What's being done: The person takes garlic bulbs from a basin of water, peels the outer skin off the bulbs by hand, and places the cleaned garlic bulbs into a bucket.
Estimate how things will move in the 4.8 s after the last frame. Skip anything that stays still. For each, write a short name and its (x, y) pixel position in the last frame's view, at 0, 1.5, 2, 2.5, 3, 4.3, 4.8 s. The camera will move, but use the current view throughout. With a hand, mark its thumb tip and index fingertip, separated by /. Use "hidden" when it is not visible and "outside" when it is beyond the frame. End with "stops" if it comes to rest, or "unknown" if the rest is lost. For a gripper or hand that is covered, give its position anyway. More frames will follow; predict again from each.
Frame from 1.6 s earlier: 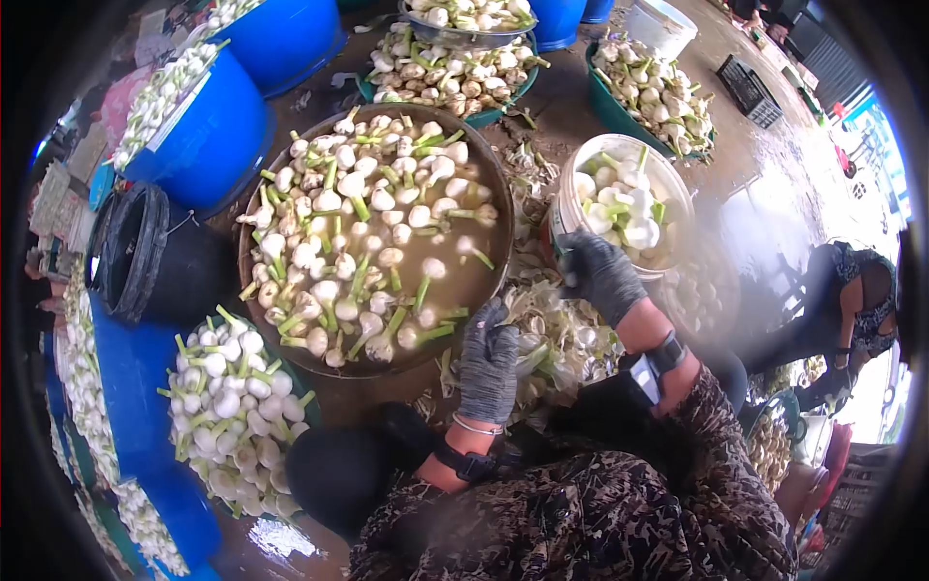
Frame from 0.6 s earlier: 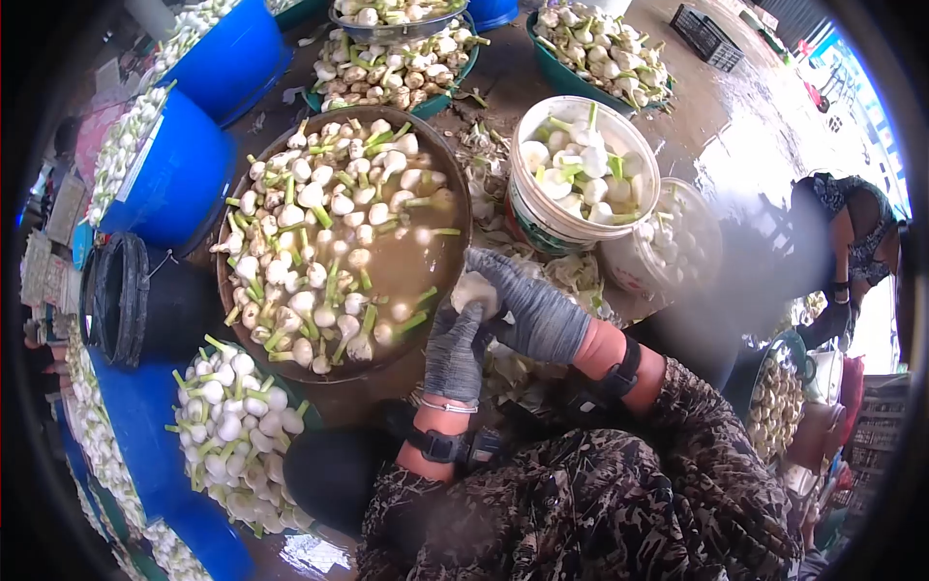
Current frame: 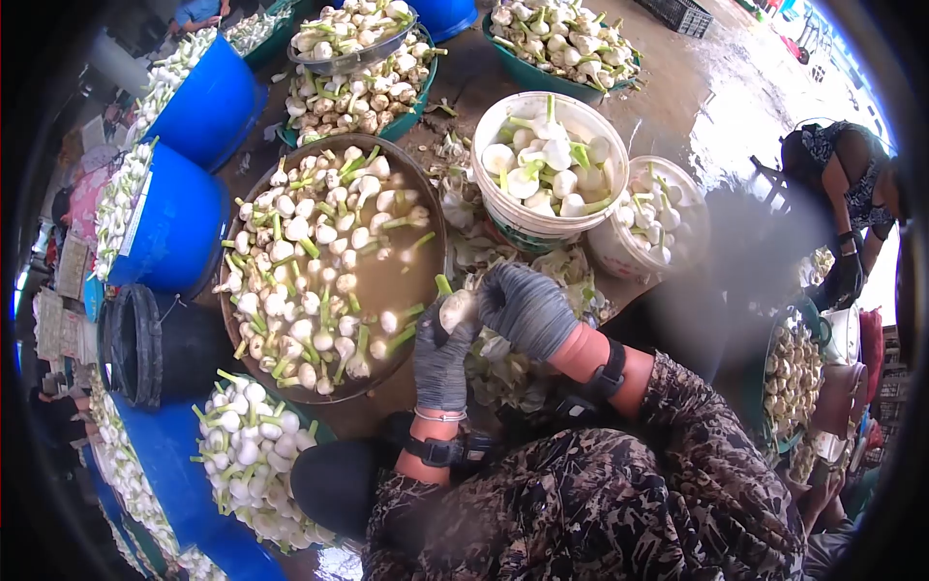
garlic bulb with green stalk: (457, 308) (466, 333) (455, 325) (455, 317) (474, 322) (462, 316) (533, 165)
left hand: (476, 320)/(461, 294) (491, 345)/(485, 312) (473, 337)/(445, 301) (462, 335)/(442, 291) (477, 343)/(465, 304) (450, 332)/(449, 299) (457, 330)/(446, 306)
right hand: (485, 297)/(491, 290) (492, 313)/(492, 304) (493, 330)/(485, 321) (507, 298)/(506, 284) (501, 273)/(508, 268) (489, 295)/(497, 292) (540, 167)/(522, 183)

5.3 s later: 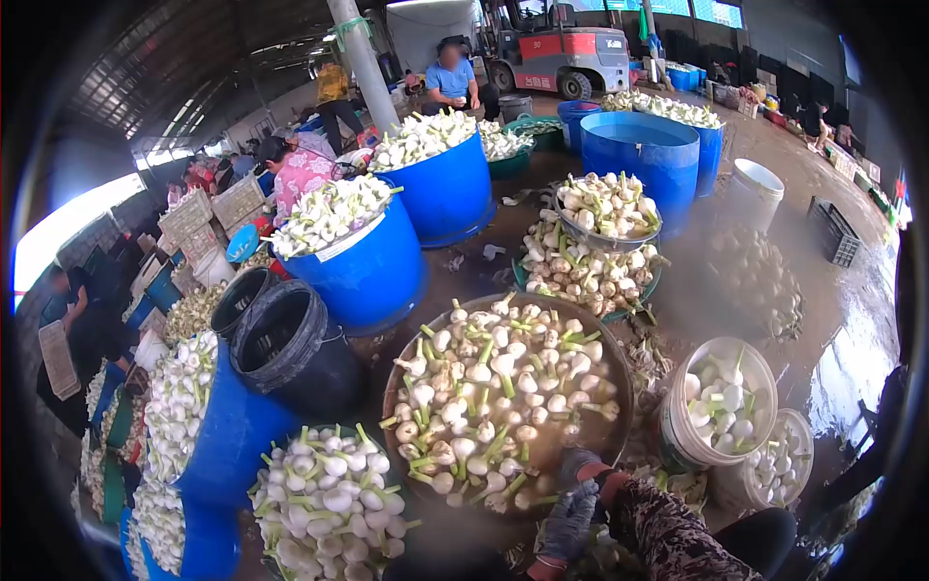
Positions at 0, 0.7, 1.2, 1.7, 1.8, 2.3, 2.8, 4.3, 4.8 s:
small white garlic bulb: (577, 482) (614, 490) (619, 497) (611, 504) (604, 504) (599, 498) (606, 497) (610, 500) (611, 503)
left hand: (589, 499)/(591, 486) (625, 505)/(620, 485) (638, 512)/(634, 490) (615, 503)/(619, 487) (608, 502)/(609, 492) (628, 518)/(629, 498) (629, 507)/(626, 485) (633, 513)/(627, 488) (633, 514)/(628, 494)
right hand: (552, 475)/(553, 459) (655, 501)/(660, 484) (650, 500)/(657, 498) (654, 497)/(658, 484) (646, 502)/(650, 489) (654, 502)/(655, 493) (663, 491)/(667, 485) (682, 477)/(687, 472) (669, 483)/(675, 477)

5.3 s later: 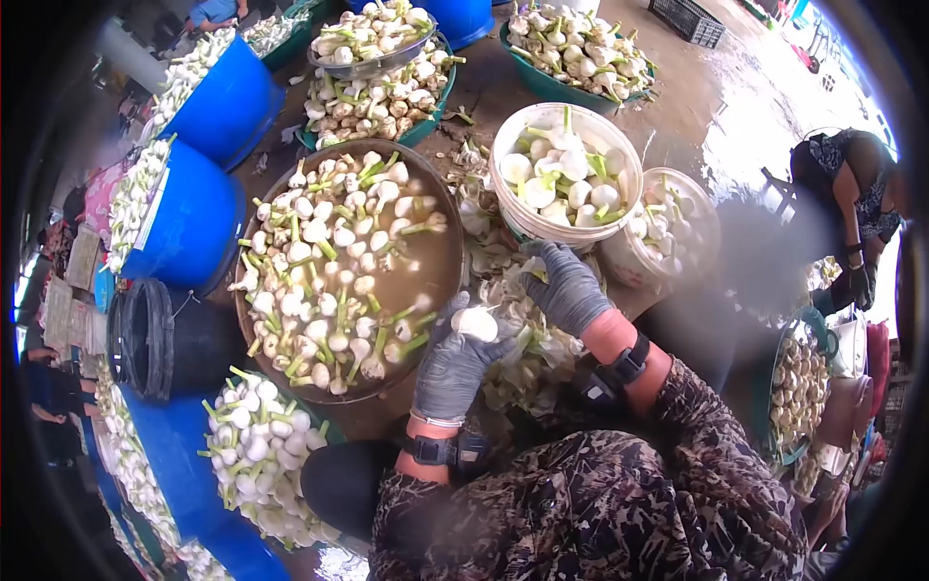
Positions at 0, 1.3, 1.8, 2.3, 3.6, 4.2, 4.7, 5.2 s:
small white garlic bulb: (475, 324) (488, 325) (467, 323) (659, 178) hidden hidden hidden hidden
small garlic bulb with thin green stalk: (424, 302) (424, 302) (424, 302) (424, 302) (474, 306) (471, 313) (475, 314) (484, 323)
left hand: (457, 330)/(468, 300) (502, 337)/(495, 315) (445, 320)/(460, 302) (477, 326)/(476, 308) (481, 312)/(468, 296) (474, 321)/(462, 302) (482, 322)/(469, 301) (496, 333)/(485, 293)
right hand: (528, 268)/(532, 262) (511, 294)/(512, 301) (522, 283)/(519, 295) (634, 179)/(646, 170) (506, 290)/(507, 282) (497, 302)/(504, 297) (497, 308)/(507, 300) (510, 315)/(509, 295)

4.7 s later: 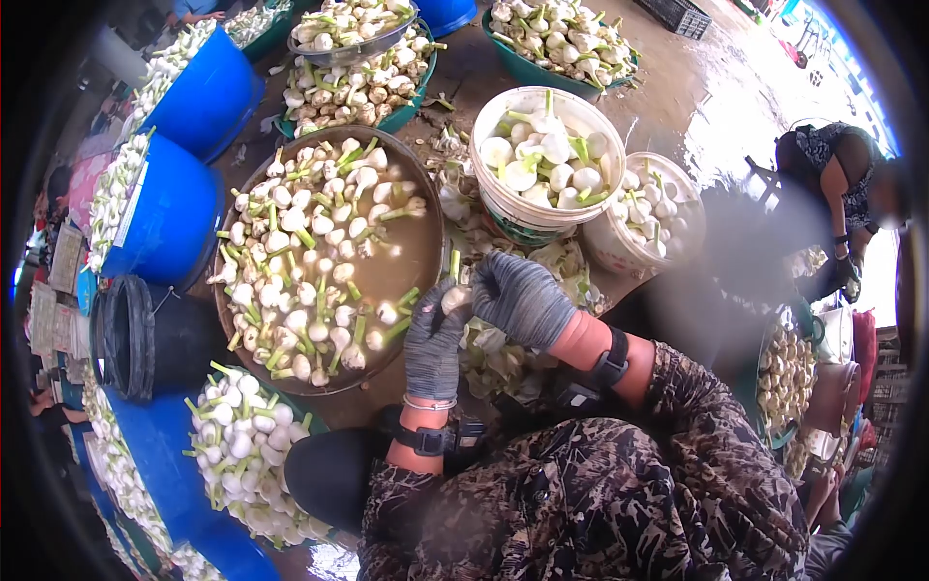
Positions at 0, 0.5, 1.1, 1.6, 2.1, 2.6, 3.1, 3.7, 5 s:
small garlic bulb with thin green stalk: (456, 298) (466, 306) (473, 314) (456, 310) (522, 276) hidden hidden hidden hidden
garlic bulb with green stalk: (386, 311) (386, 311) (386, 311) (386, 311) (386, 311) (386, 311) (372, 293) (438, 287) (443, 305)
left hand: (463, 305)/(450, 284) (479, 316)/(467, 276) (491, 334)/(477, 284) (441, 311)/(447, 280) (480, 311)/(451, 277) (422, 320)/(422, 297) (384, 316)/(377, 302) (451, 300)/(438, 277) (434, 309)/(453, 289)
right hand: (479, 290)/(489, 282) (492, 296)/(491, 276) (489, 303)/(495, 292) (490, 304)/(485, 307) (529, 239)/(516, 258) (407, 284)/(407, 268) (379, 304)/(378, 278) (474, 284)/(475, 273) (474, 294)/(478, 277)

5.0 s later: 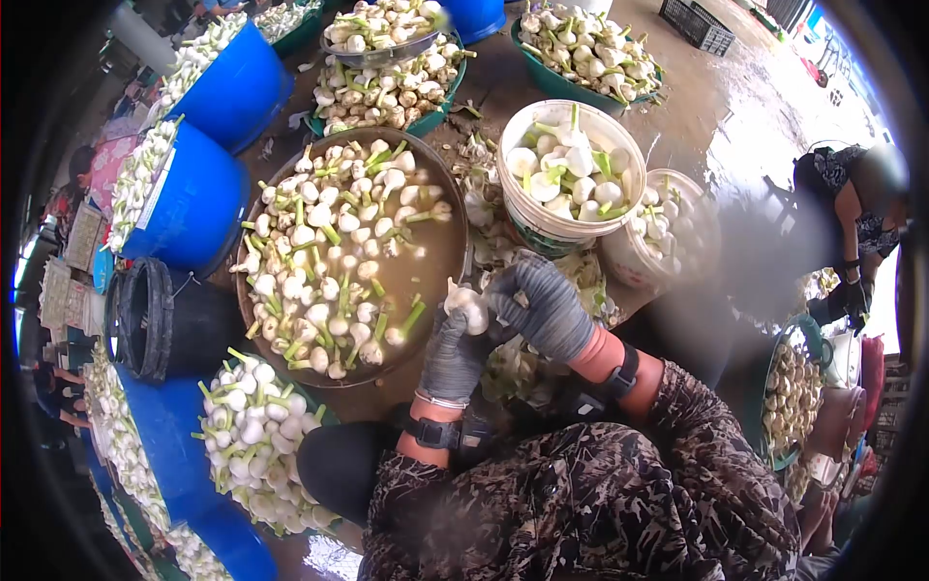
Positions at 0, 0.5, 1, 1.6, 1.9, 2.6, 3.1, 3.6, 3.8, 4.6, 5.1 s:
garlic bulb with green stalk: (466, 306) (477, 313) (492, 334) (493, 323) (501, 319) (489, 313) (496, 302) (523, 316) (576, 188) hidden hidden
garlic bulb with thick green stalk: (395, 336) (395, 336) (395, 336) (395, 336) (395, 336) (395, 336) (395, 336) (395, 336) (395, 336) (412, 283) (474, 287)
left hand: (458, 310)/(476, 292) (471, 310)/(507, 300) (512, 358)/(503, 323) (510, 336)/(496, 300) (518, 338)/(508, 299) (483, 323)/(480, 293) (478, 310)/(485, 287) (524, 319)/(506, 281) (482, 313)/(467, 284) (406, 318)/(421, 310) (482, 299)/(470, 278)
right hand: (496, 297)/(502, 282) (505, 318)/(503, 299) (508, 322)/(512, 313) (511, 330)/(512, 311) (516, 305)/(521, 306) (552, 275)/(564, 264) (544, 283)/(534, 287) (523, 285)/(507, 287) (564, 192)/(566, 174) (440, 294)/(432, 280) (513, 284)/(514, 276)

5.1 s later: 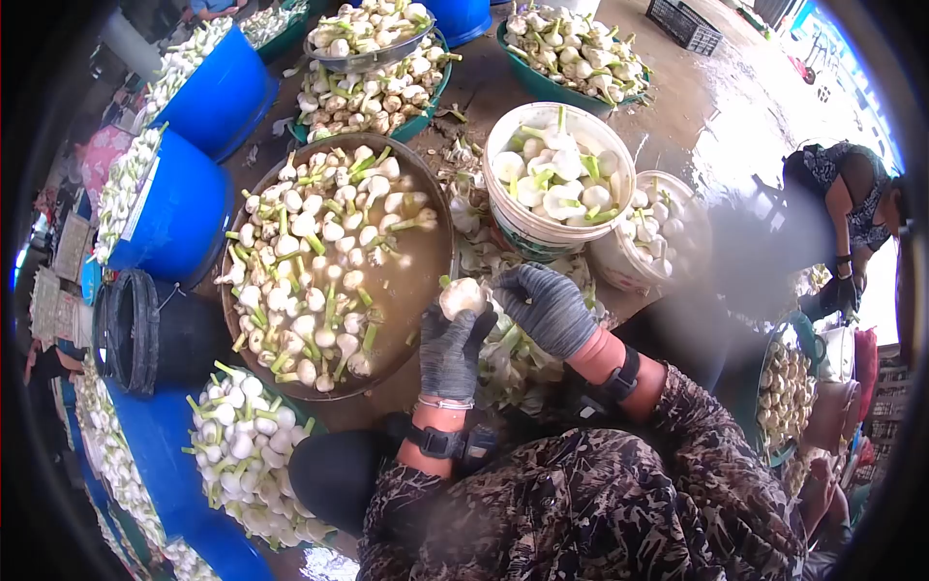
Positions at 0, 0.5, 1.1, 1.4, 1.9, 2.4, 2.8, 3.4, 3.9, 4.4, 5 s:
garlic bulb with thick green stalk: (462, 298) (466, 305) (465, 313) (454, 326) (467, 337) (473, 324) (459, 326) hidden hidden hidden hidden
round white garlic bulb: hidden hidden hidden hidden hidden hidden (353, 322) (353, 322) (353, 322) (451, 307) (464, 310)
left hand: (469, 310)/(457, 289) (476, 318)/(454, 299) (448, 309)/(469, 299) (470, 322)/(475, 295) (494, 343)/(490, 309) (489, 339)/(478, 297) (443, 317)/(459, 316) (458, 328)/(442, 300) (370, 343)/(368, 328) (432, 320)/(434, 300) (461, 319)/(451, 291)
right hand: (501, 294)/(503, 285) (496, 302)/(502, 295) (499, 306)/(494, 289) (496, 316)/(495, 310) (499, 317)/(505, 310) (489, 327)/(497, 314) (505, 353)/(512, 339) (495, 198)/(499, 179) (380, 313)/(383, 304) (464, 296)/(459, 284) (501, 274)/(508, 267)

